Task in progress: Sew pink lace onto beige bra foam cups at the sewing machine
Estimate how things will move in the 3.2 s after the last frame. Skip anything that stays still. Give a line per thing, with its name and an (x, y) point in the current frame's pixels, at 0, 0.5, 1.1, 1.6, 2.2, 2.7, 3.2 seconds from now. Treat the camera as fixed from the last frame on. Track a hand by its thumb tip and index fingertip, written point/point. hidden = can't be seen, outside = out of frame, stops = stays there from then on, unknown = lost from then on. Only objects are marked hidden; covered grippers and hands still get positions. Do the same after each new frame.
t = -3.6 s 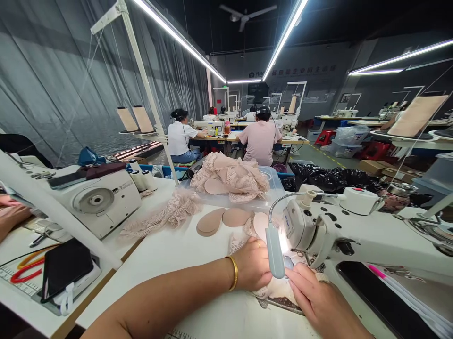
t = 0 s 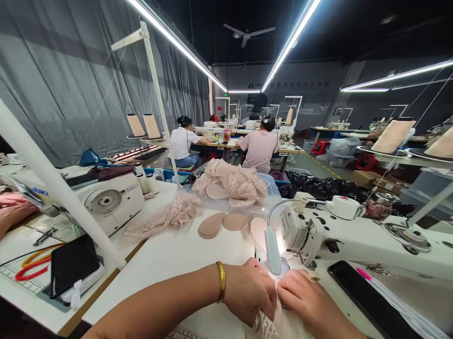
pink lace bra cup piece: (277, 315) (280, 307) (278, 307) (278, 308) (274, 305) (274, 300) (277, 296)
left hand: (256, 323)/(263, 325) (261, 315)/(265, 312) (261, 303)/(259, 299) (260, 305)/(259, 301) (259, 290)/(262, 294) (260, 277)/(257, 279) (258, 271)/(260, 277)
right hand: (287, 293)/(279, 301) (299, 288)/(284, 285) (298, 289)/(282, 277) (297, 288)/(281, 277) (294, 307)/(282, 303) (298, 307)/(287, 311) (301, 295)/(286, 297)

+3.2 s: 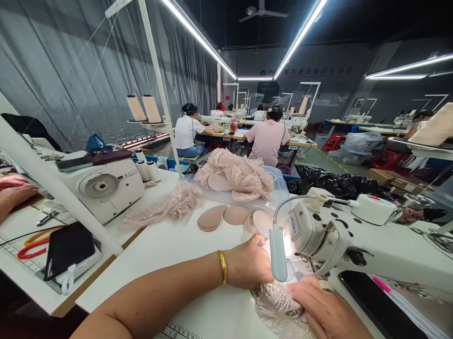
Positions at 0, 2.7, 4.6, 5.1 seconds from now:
pink lace bra cup piece: (277, 299) (284, 280) (269, 247) (265, 230)
left hand: (258, 269)/(260, 276) (261, 271)/(261, 276) (267, 273)/(263, 275) (247, 239)/(252, 238)

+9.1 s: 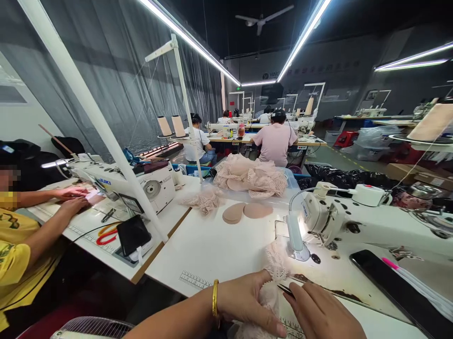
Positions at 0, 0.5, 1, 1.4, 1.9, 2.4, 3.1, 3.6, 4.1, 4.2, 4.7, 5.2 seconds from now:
pink lace bra cup piece: (268, 303) (268, 305) (184, 241) stops
pink lace bra cup piece: (277, 258) (277, 258) (277, 258) (267, 279) (263, 277) (265, 277) (262, 277) (263, 271) (269, 278) (265, 282) (277, 253) (272, 246)
beige teardrop foam pad: (258, 210) (258, 210) (258, 210) (258, 210) (258, 210) (258, 210) (258, 210) (259, 210) (262, 267) (260, 275) (276, 248) (288, 260)
black thread snips: hidden (280, 286) (322, 286) (360, 286) stops
left hand: outside/(299, 296) outside/(298, 295) (235, 243)/(235, 229) (272, 257)/(265, 252) (268, 255)/(254, 251) (256, 254)/(238, 255) (251, 237)/(249, 226) (263, 208)/(261, 205) (262, 255)/(260, 256) (274, 267)/(272, 253) (264, 249)/(264, 247) (277, 263)/(276, 262)

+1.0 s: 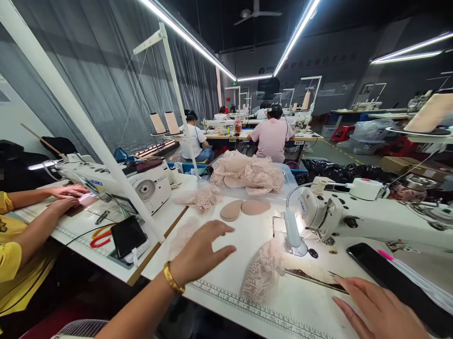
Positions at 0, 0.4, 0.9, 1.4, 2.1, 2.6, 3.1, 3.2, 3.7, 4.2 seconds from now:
pink lace bra cup piece: (263, 271) (264, 276) (260, 275) (262, 274) (260, 275) (261, 269) (266, 275) (263, 279) (274, 250) (269, 244)
beige teardrop foam pad: (255, 206) (255, 206) (255, 206) (255, 206) (255, 206) (256, 207) (261, 266) (258, 274) (273, 246) (286, 255)
black thread snips: (320, 281) (356, 279) stops
left hand: (232, 242)/(232, 227) (269, 254)/(263, 250) (265, 253)/(252, 249) (252, 253)/(235, 254) (249, 235)/(247, 223) (260, 204)/(258, 202) (260, 253)/(258, 254) (272, 264)/(269, 250) (261, 246)/(262, 245) (275, 259)/(273, 259)

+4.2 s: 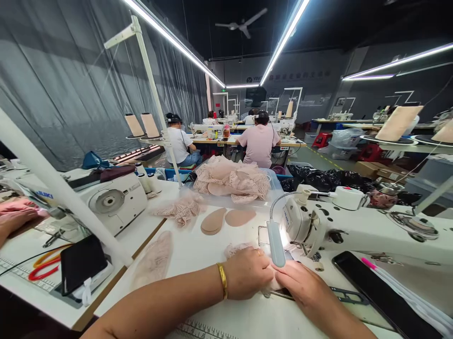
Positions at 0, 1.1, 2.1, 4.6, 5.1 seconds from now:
pink lace bra cup piece: (255, 262) (258, 264) (258, 253) (252, 331) (262, 326)
beige teardrop foam pad: (273, 276) (278, 277) hidden (254, 337) (263, 329)
left hand: (261, 279)/(259, 279) (273, 277)/(267, 276) (267, 261)/(267, 266) (246, 304)/(253, 289) (254, 292)/(259, 285)
right hand: (289, 278)/(274, 277) (297, 282)/(286, 281) (298, 278)/(286, 277) unknown

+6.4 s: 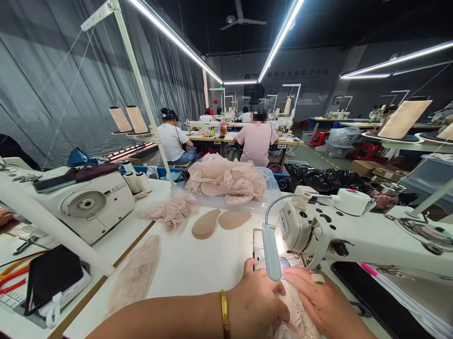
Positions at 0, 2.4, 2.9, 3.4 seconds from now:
pink lace bra cup piece: (292, 309) (280, 295) (273, 274) (277, 266)
left hand: (283, 332)/(290, 331) (261, 282)/(263, 279) (267, 288)/(260, 271) (254, 324)/(263, 293)
right hand: (295, 290)/(278, 279) (309, 283)/(295, 272) (285, 303)/(279, 284) (311, 288)/(303, 292)

